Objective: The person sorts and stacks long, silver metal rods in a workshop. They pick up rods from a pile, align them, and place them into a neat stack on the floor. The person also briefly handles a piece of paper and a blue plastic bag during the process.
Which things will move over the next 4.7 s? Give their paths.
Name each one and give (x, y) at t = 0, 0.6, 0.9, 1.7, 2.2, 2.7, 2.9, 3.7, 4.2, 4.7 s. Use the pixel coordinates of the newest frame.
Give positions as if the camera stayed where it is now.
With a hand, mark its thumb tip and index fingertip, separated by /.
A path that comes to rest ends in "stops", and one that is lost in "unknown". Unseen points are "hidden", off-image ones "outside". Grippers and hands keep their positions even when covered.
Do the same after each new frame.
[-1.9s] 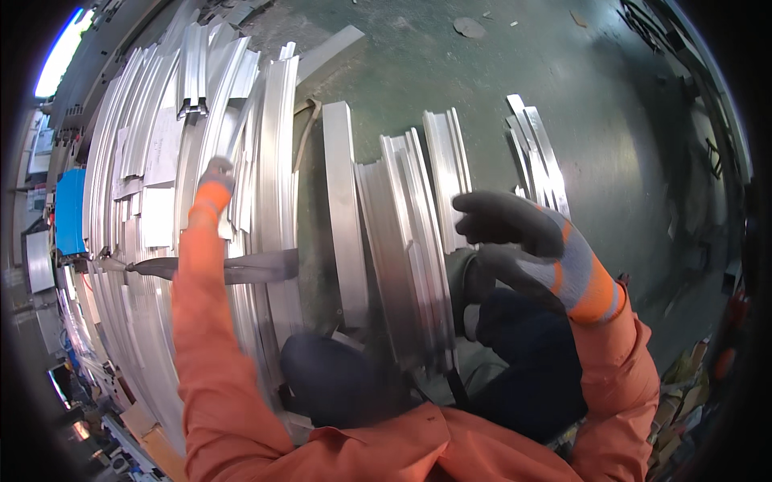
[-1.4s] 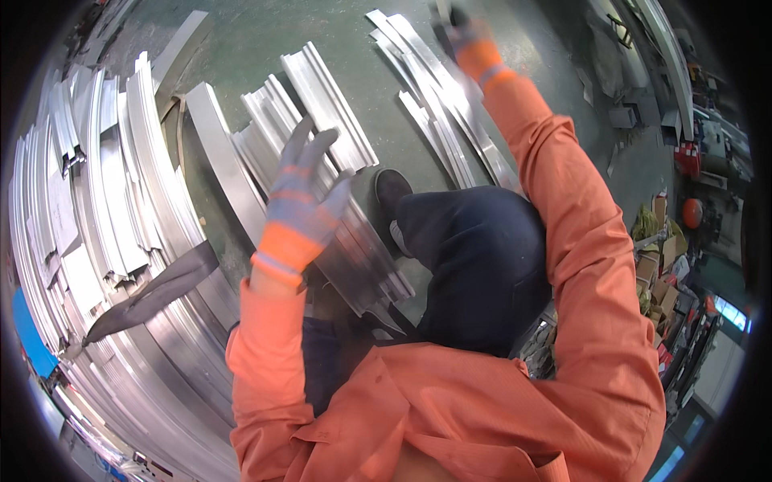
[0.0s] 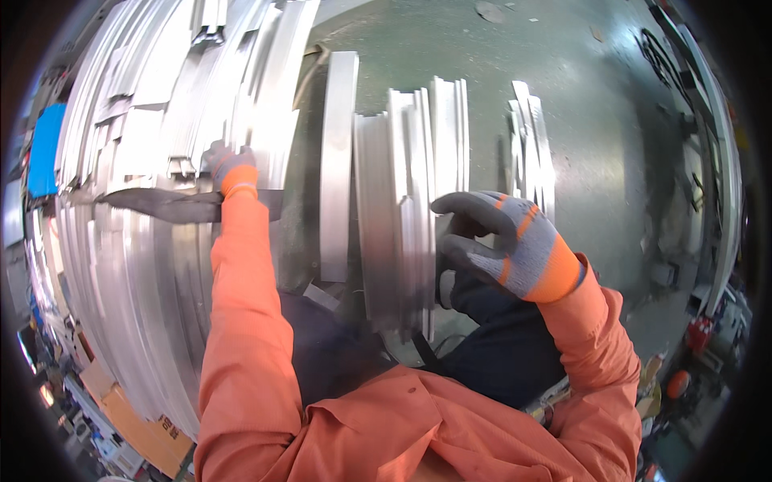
printed paper sheet: (135, 60) (135, 60) (135, 60) (135, 60) (135, 60) (135, 60) (135, 60) (135, 60) (135, 60) (165, 60)
short ribbed silver profile: (220, 127) (502, 92) (483, 141) (478, 134) stops
left hand: (242, 149)/(221, 152) (429, 222)/(414, 167) (238, 316)/(221, 295) (333, 404)/(322, 387) (291, 457)/(260, 424) (251, 256)/(244, 284) (310, 64)/(294, 114) outside/(362, 30) outside (178, 61)/(188, 65)
right hand: (453, 246)/(448, 216) (478, 136)/(503, 110) (468, 155)/(494, 141) (446, 210)/(445, 201) (628, 337)/(625, 343) (677, 67)/(659, 72) (673, 35)/(662, 36) unknown

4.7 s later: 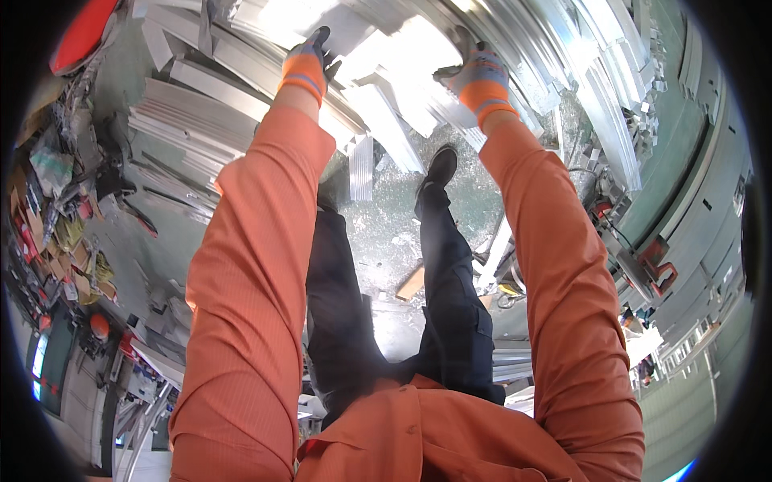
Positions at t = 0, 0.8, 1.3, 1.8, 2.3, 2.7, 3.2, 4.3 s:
printed paper sheet: (338, 20) (254, 190) (315, 212) (331, 230) (297, 237) (258, 253) (238, 245) (228, 218)
wide medium-length silver profile: (422, 66) (402, 116) (429, 104) (432, 105) (309, 153) (219, 174) (221, 159) (200, 198)
left hand: (329, 31)/(332, 34) (288, 226)/(294, 221) (326, 252)/(332, 252) (333, 247)/(337, 246) (301, 246)/(301, 244) (259, 264)/(264, 262) (245, 264)/(248, 260) (267, 248)/(275, 241)
right hand: (447, 74)/(470, 37) (419, 160)/(431, 151) (440, 141)/(439, 131) (435, 137)/(443, 121) (332, 183)/(329, 159) (220, 183)/(229, 167) (230, 164)/(239, 151) (223, 212)/(221, 206)

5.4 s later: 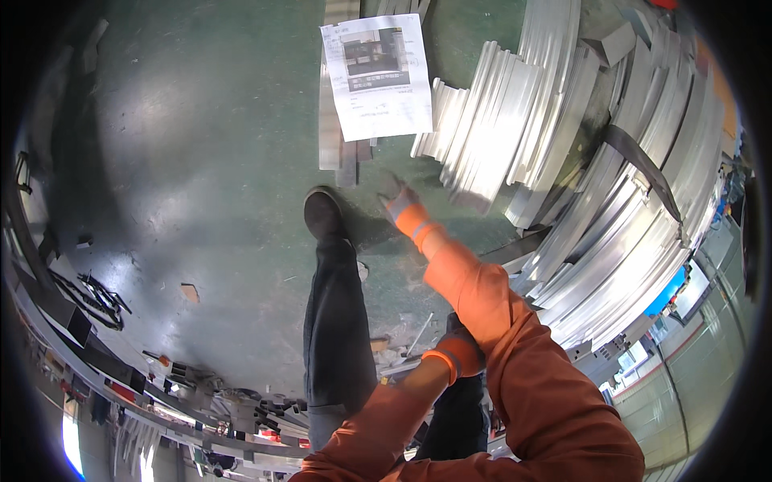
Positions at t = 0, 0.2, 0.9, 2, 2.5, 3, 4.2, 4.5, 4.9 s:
left hand: (499, 351)/(498, 335) (496, 342)/(509, 332) (491, 345)/(483, 337) (476, 305)/(472, 290) (478, 302)/(469, 276) (488, 317)/(483, 285) (478, 314)/(468, 263) (475, 310)/(460, 258) (469, 301)/(455, 253)
right hand: (368, 207)/(376, 186) (373, 159)/(378, 128) (351, 150)/(360, 126) (378, 296)/(377, 267) (378, 300)/(376, 267) (398, 304)/(405, 261) (471, 315)/(471, 296) (460, 311)/(463, 297) (456, 306)/(460, 292)

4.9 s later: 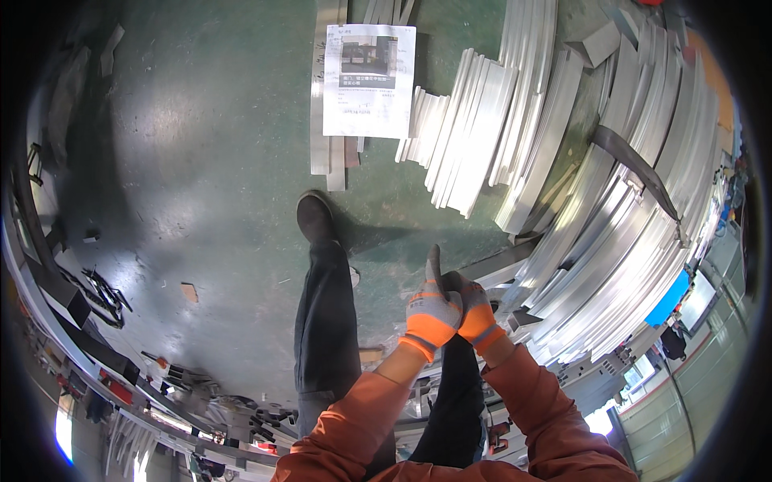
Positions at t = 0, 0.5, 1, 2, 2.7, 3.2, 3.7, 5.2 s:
long silver channel: hidden hidden hidden hidden (545, 263) (563, 258) (590, 275) (542, 406)
left hand: (446, 296)/(431, 248) (452, 297)/(442, 257) (462, 308)/(455, 279) (400, 344)/(386, 346) (406, 387)/(404, 379) (417, 390)/(416, 381) (417, 385)/(412, 379) (510, 387)/(491, 385)
right hand: (435, 303)/(440, 289) (438, 307)/(444, 291) (448, 333)/(454, 316) (466, 407)/(467, 406) (511, 330)/(503, 323) (534, 313)/(528, 304) (555, 351)/(551, 343) (528, 443)/(527, 443)

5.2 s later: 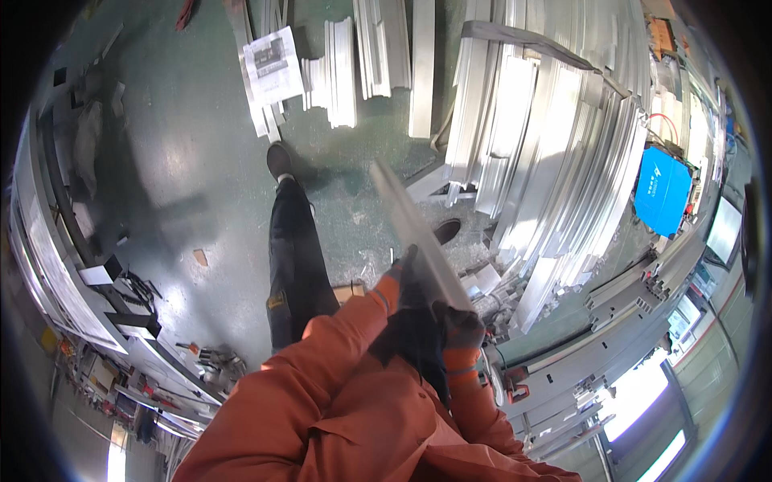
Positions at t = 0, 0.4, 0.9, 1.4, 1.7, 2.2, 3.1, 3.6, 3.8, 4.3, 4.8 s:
long silver channel: (419, 241) (361, 221) (337, 178) (408, 180) (380, 177) (369, 160) (359, 170) stops
short ribbed silver profile: (493, 187) (493, 187) (493, 187) (493, 187) (493, 187) (493, 187) (497, 180) (408, 175) (336, 146) (314, 76) (312, 83)
left hand: (410, 246)/(413, 263) (375, 236)/(360, 239) (342, 223)/(325, 215) (371, 254)/(353, 230) (299, 258)/(293, 228) (260, 257)/(255, 238) (281, 261)/(275, 236) (286, 260)/(275, 236) (284, 261)/(272, 239) (261, 257)/(254, 236) (257, 255)/(253, 235)
right hand: (446, 312)/(447, 314) (402, 312)/(404, 304) (399, 291)/(423, 256) (385, 183)/(415, 180) (362, 195)/(388, 188) (348, 178)/(371, 179) (484, 197)/(489, 194) (403, 198)/(406, 194) (346, 165)/(345, 160) (307, 101)/(324, 89) (303, 137)/(314, 128)

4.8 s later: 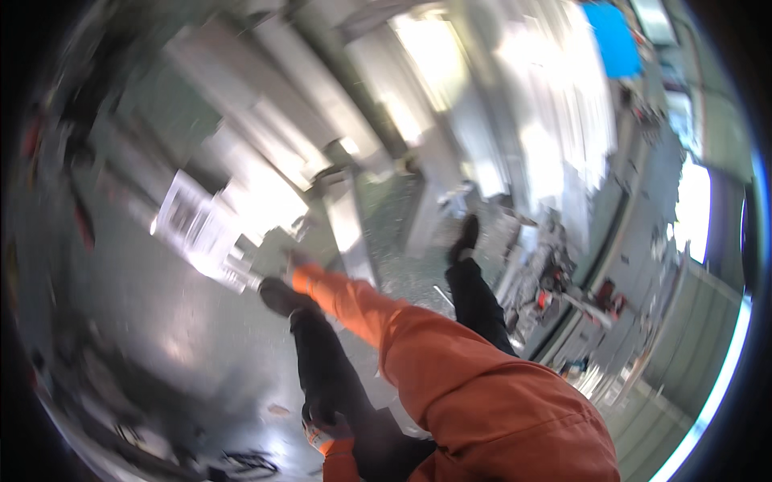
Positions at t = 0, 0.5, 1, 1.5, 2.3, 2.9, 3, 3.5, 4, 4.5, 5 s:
long ribbed silver profile: hidden (526, 133) (510, 125) (519, 133) (258, 87) stops
left hand: (336, 413)/(318, 399) (367, 374)/(338, 358) (451, 370)/(436, 355) (424, 370)/(413, 360) (372, 398)/(363, 388) (373, 377)/(364, 367) (377, 374)/(366, 364) (498, 342)/(479, 332) (561, 269)/(547, 258) (591, 212)/(569, 204) (576, 158)/(551, 163)
right hand: (282, 268)/(284, 249) (499, 271)/(502, 261) (545, 185)/(552, 175) (530, 206)/(532, 193) (284, 137)/(290, 112) (396, 277)/(400, 252) (442, 299)/(445, 274) (574, 265)/(574, 260) (603, 248)/(593, 249) (595, 162)/(589, 160) (588, 164)/(580, 157)

